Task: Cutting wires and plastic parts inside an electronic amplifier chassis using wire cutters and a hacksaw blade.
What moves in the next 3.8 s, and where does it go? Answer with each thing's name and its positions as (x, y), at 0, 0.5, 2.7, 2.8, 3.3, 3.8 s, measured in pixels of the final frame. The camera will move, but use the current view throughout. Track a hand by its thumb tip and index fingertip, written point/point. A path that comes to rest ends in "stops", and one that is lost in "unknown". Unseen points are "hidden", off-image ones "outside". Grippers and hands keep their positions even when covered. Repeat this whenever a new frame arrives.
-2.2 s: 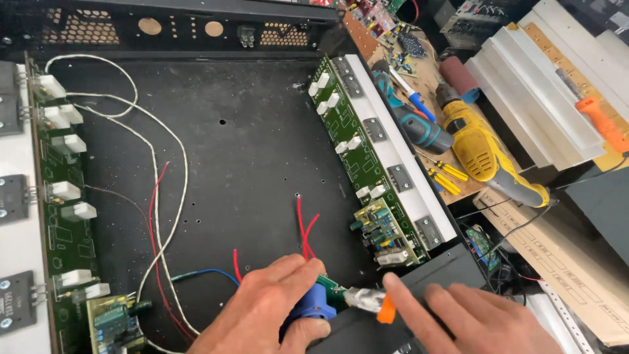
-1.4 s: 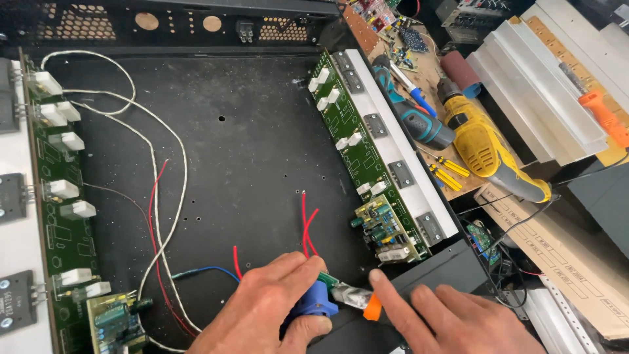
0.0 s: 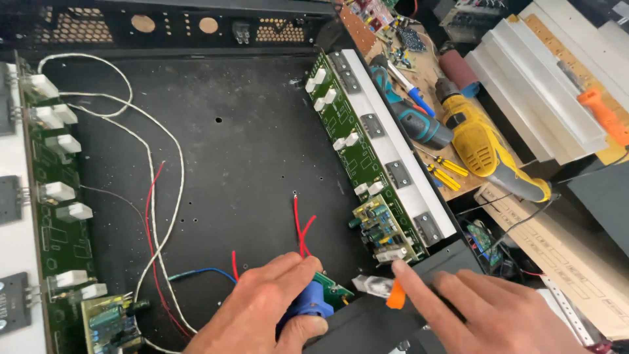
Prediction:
orange and black utility knife: (397, 294) (394, 314) (362, 324) (361, 322) (364, 325) (364, 329)
left hand: (317, 316)/(313, 293) (314, 306)/(306, 284) (327, 311)/(326, 284) (323, 312)/(323, 296) (310, 320)/(298, 315) (310, 314)/(286, 314)
right hand: (409, 349)/(402, 262) outside/(394, 283) (383, 340)/(363, 288) (362, 348)/(356, 289) (364, 350)/(360, 288) (367, 353)/(361, 294)

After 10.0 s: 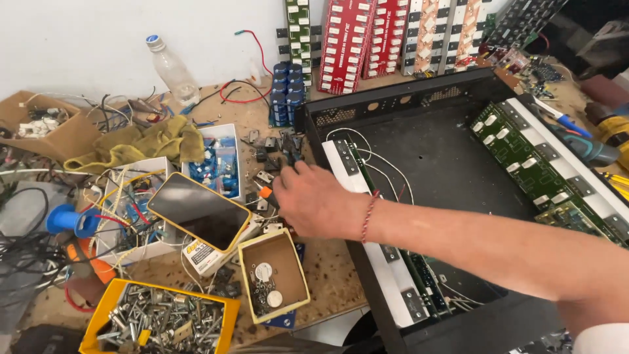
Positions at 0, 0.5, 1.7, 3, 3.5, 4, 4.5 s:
green circuit board with blue round connector: hidden hidden (553, 281) (540, 281) (536, 280) stops
orange hacksaw blade: hidden (619, 161) outside outside outside outside outside
right hand: (289, 207)/(282, 185) outside (606, 327)/(593, 275) (580, 285)/(564, 273) (580, 296)/(561, 281) (580, 295)/(561, 276) (579, 286)/(560, 268)

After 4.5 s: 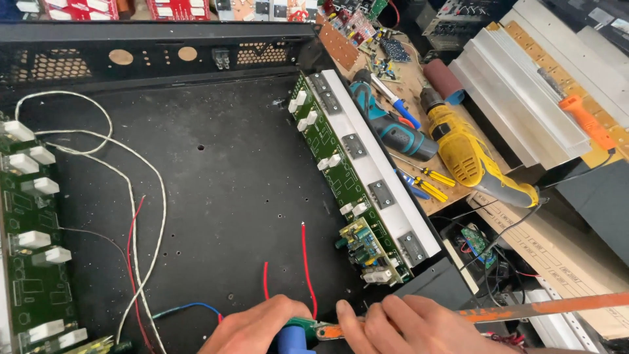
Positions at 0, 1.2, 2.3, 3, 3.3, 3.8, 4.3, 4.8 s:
orange hacksaw blade: (477, 316) (470, 319) (484, 315) (479, 336) (513, 337) (477, 337) (480, 342) (485, 337)
right hand: (360, 328)/(339, 309) (358, 325)/(339, 308) (378, 327)/(355, 307) (364, 332)/(342, 315) (386, 316)/(373, 287) (363, 338)/(341, 315) (369, 327)/(341, 313) (374, 340)/(350, 316)

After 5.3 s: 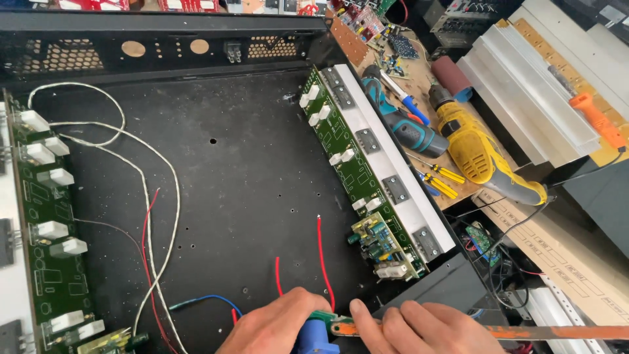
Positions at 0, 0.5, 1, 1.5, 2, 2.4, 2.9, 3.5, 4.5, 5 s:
orange hacksaw blade: (493, 332) (543, 348) (497, 334) (520, 334) (496, 313) (498, 321) (496, 328) (495, 323) (489, 323) (504, 334)
right hand: (380, 325)/(354, 307) (404, 334)/(402, 284) (379, 328)/(357, 306) (395, 313)/(380, 282) (361, 334)/(376, 304) (355, 333)/(374, 312) (353, 330)/(382, 324) (358, 334)/(379, 324) (360, 331)/(372, 321) (368, 330)/(389, 299)

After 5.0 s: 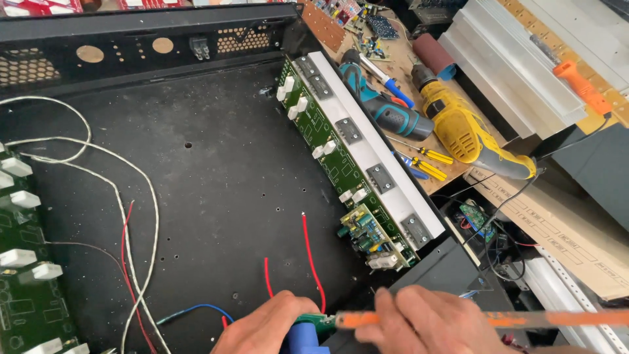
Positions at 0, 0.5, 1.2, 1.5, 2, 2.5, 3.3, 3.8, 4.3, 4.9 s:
orange hacksaw blade: (496, 320) (482, 316) (485, 316) (484, 318) (519, 328) (483, 318) (482, 312) (535, 311) (486, 317) (498, 327)
left hand: (312, 336)/(324, 329) (310, 341)/(322, 330) (316, 341)/(325, 329) (311, 337)/(323, 329) (318, 336)/(323, 328) (319, 336)/(323, 329) (311, 338)/(324, 327) (329, 338)/(326, 325) (323, 351)/(317, 309) outside/(322, 326)
right hand: (360, 327)/(379, 293) (352, 341)/(359, 304) (356, 341)/(366, 303) (355, 342)/(359, 304) (382, 322)/(402, 293) (348, 342)/(361, 305) (349, 337)/(363, 299) (401, 297)/(413, 268) (349, 340)/(367, 304) (378, 331)/(386, 302)

